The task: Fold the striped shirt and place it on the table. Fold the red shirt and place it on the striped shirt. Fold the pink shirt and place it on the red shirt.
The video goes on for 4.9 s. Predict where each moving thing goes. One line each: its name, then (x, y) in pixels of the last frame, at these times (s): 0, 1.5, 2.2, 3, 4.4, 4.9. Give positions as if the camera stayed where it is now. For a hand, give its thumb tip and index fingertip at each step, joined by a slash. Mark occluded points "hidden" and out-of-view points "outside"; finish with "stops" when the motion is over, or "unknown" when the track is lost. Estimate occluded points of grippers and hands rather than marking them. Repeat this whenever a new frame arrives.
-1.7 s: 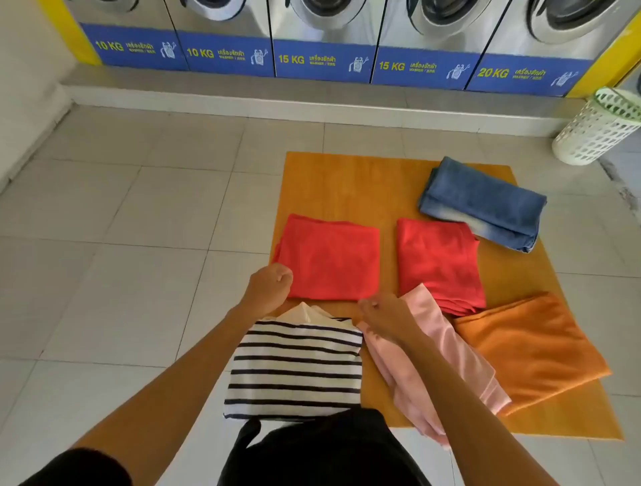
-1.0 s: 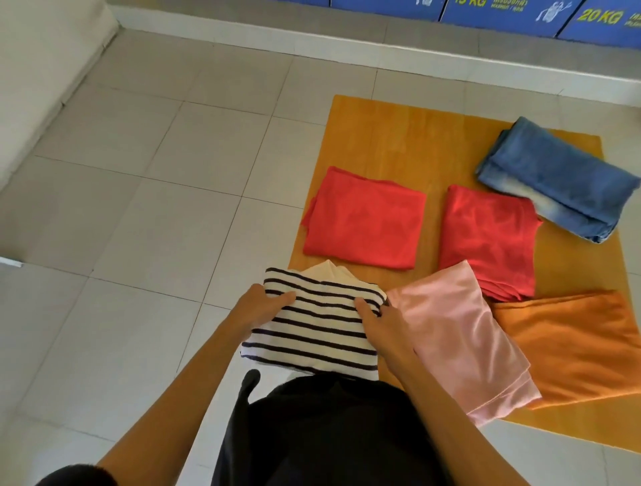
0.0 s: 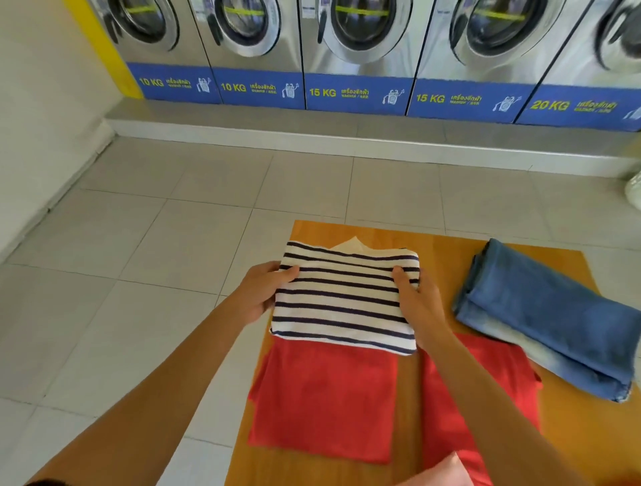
black and white striped shirt: (347, 298) (337, 249) stops
red folded shirt: (325, 399) (327, 376) (325, 437) (327, 361) (322, 335) (322, 335)
pink folded shirt: (441, 474) (441, 474) (441, 474) (441, 474) (441, 474) outside
left hand: (303, 271)/(299, 268) (299, 334)/(282, 329) (298, 384)/(289, 379) (284, 321)/(274, 314) (367, 420)/(371, 397) outside
right hand: (399, 265)/(399, 261) (387, 359)/(402, 361) (369, 392)/(380, 398) (377, 331)/(378, 329) (448, 467)/(448, 455) outside

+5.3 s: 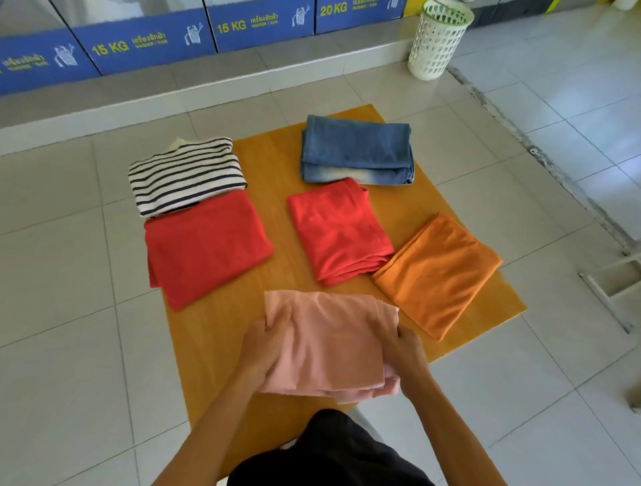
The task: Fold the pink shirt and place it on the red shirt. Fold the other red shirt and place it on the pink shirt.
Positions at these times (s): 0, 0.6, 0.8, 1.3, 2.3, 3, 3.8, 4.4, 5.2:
pink folded shirt: (330, 344) (235, 329) (238, 330) (223, 321) stops
red folded shirt with neckline: (340, 229) (340, 229) (340, 229) (340, 229) (337, 232) (345, 229) (271, 407) (262, 394) (258, 385)
left hand: (288, 305)/(289, 326) (170, 321)/(177, 344) (174, 318)/(176, 336) (176, 327)/(152, 329) (334, 199)/(316, 190) (316, 202)/(306, 214) (205, 439)/(208, 438) (197, 410)/(187, 418) (192, 412)/(176, 413)
right hand: (373, 309)/(375, 332) (271, 275)/(275, 283) (279, 279)/(283, 282) (301, 288)/(301, 282) (353, 250)/(358, 260) (394, 200)/(389, 214) (314, 374)/(319, 381) (292, 368)/(303, 361) (289, 369)/(301, 358)

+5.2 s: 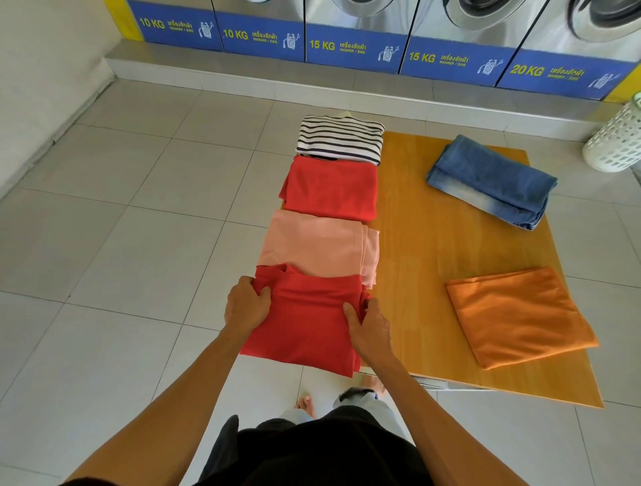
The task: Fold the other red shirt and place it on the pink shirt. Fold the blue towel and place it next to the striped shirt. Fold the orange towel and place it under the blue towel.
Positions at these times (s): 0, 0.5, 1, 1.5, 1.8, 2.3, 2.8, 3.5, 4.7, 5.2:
red folded shirt with neckline: (304, 318) (269, 313) stops
blue folded denim cloth: (492, 181) (492, 181) (492, 181) (492, 178) (492, 181) (452, 156) (429, 150) stops
orange folded cloth: (520, 316) (520, 316) (520, 316) (520, 316) (520, 316) (520, 316) (520, 316) (520, 316) (471, 295) (448, 246)
left hand: (266, 286)/(254, 283) (321, 276)/(316, 256) (421, 219)/(415, 204) (460, 156)/(435, 168) (462, 159)/(438, 172) (423, 142)/(409, 147) (401, 145)/(384, 156) (411, 171)/(403, 171) (432, 268)/(422, 271) (411, 211)/(396, 221)
right hand: (346, 302)/(357, 304) (380, 287)/(384, 288) (481, 239)/(477, 241) (547, 198)/(538, 215) (535, 189)/(534, 194) (494, 152)/(493, 153) (471, 145)/(471, 153) (484, 160)/(484, 168) (522, 270)/(525, 290) (500, 220)/(501, 233)

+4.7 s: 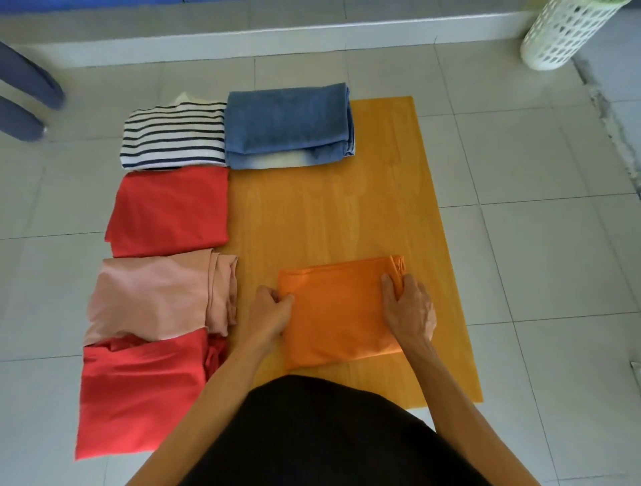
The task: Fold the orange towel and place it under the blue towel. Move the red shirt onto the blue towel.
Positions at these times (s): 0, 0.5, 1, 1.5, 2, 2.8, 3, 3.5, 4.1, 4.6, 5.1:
orange folded cloth: (342, 310) (308, 262) (292, 211) (294, 205) stops
left hand: (290, 293)/(283, 297) (250, 233)/(247, 241) (237, 189)/(232, 195) (243, 197)/(223, 175) (275, 209)/(255, 188) (250, 219)/(236, 202) (231, 213)/(220, 195) (142, 221)/(140, 203) (107, 202)/(114, 219) (116, 204)/(118, 203) (107, 177)/(126, 196)
right hand: (388, 273)/(398, 292) (355, 220)/(362, 233) (331, 173)/(338, 184) (331, 175)/(344, 178) (316, 193)/(328, 176) (317, 203)/(332, 179) (319, 203)/(329, 184) (232, 214)/(235, 204) (199, 190)/(222, 209) (194, 188)/(209, 191) (197, 173)/(198, 180)

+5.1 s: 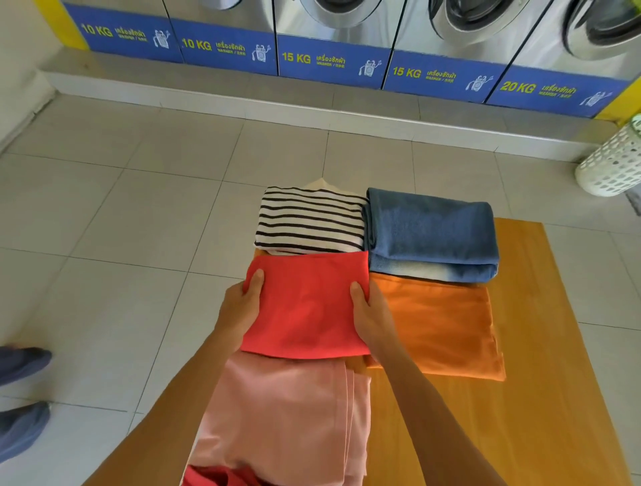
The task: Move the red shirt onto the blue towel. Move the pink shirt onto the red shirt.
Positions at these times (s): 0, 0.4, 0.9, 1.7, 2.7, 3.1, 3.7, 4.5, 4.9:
red folded shirt: (306, 305) (309, 207) (312, 217) (308, 248) stops
pink folded shirt: (285, 419) (285, 419) (285, 419) (285, 419) (294, 412) (291, 413) (305, 387) (320, 196) (319, 201)
left hand: (261, 267)/(269, 287) (244, 169)/(257, 188) (268, 185)/(269, 204) (287, 177)/(288, 168) (241, 390)/(231, 391) (235, 356)/(234, 371) (263, 355)/(270, 353) (276, 163)/(271, 168) (275, 165)/(273, 166)
right hand: (356, 280)/(349, 285) (369, 185)/(359, 190) (360, 204)/(359, 212) (339, 208)/(348, 181) (344, 398)/(369, 399) (333, 393)/(342, 380) (357, 344)/(354, 341) (374, 173)/(384, 168) (372, 183)/(378, 182)

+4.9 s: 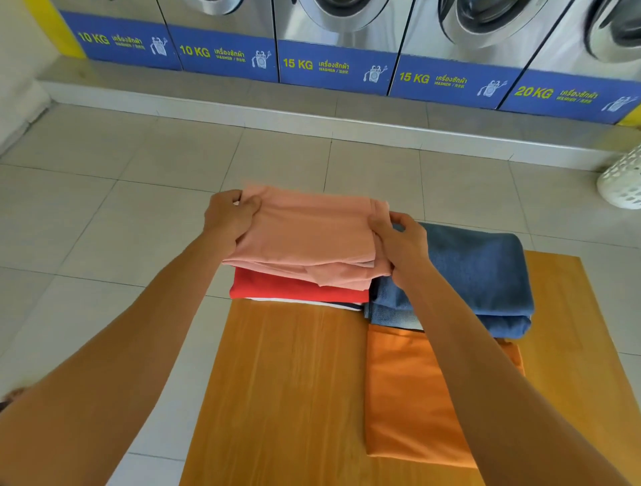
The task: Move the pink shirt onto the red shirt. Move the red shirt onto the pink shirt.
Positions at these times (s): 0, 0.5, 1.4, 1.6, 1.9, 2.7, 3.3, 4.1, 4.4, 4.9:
pink folded shirt: (311, 235) (312, 241) (305, 247) (302, 269) stops
red folded shirt with neckline: outside outside outside outside outside outside outside (294, 405) (306, 235) (308, 236)
left hand: (257, 195)/(255, 195) (251, 213)/(250, 220) (246, 221)/(243, 204) (294, 250)/(290, 223) (280, 264)/(275, 239) outside outside (188, 400)/(201, 415) (212, 196)/(224, 216) (246, 205)/(247, 224)
right hand: (374, 216)/(382, 214) (376, 217)/(383, 215) (367, 213)/(394, 202) (324, 235)/(341, 204) (338, 257)/(351, 229) outside outside (386, 400)/(376, 425) (399, 197)/(387, 223) (373, 204)/(374, 221)

